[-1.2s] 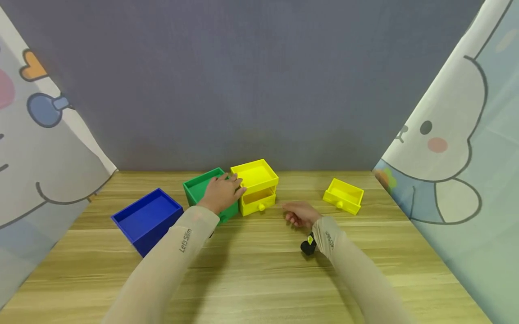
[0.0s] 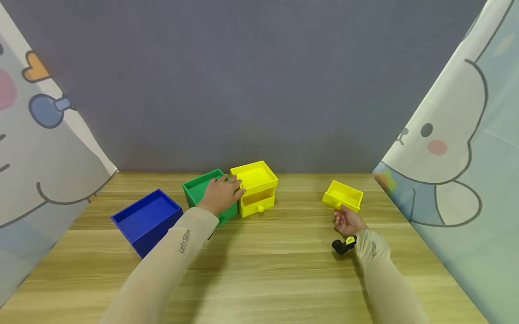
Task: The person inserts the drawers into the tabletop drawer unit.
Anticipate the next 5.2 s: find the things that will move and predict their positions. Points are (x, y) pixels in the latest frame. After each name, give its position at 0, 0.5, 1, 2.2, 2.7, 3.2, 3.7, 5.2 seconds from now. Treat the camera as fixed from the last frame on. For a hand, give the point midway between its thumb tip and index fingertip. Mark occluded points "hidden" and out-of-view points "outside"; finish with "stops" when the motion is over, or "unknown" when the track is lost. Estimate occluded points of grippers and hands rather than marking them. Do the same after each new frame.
small yellow drawer with knob: (343, 196) (344, 198) (339, 201) (288, 209) (274, 206) (269, 206) stops
right hand: (342, 211) (342, 210) (340, 213) (295, 229) (281, 227) (274, 226) (274, 227) (270, 224)

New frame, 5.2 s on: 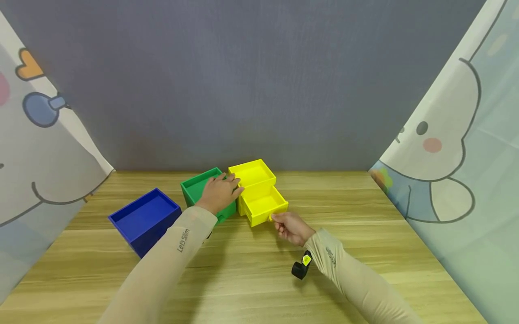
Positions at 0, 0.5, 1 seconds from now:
right hand: (269, 222) (266, 215) (258, 206)

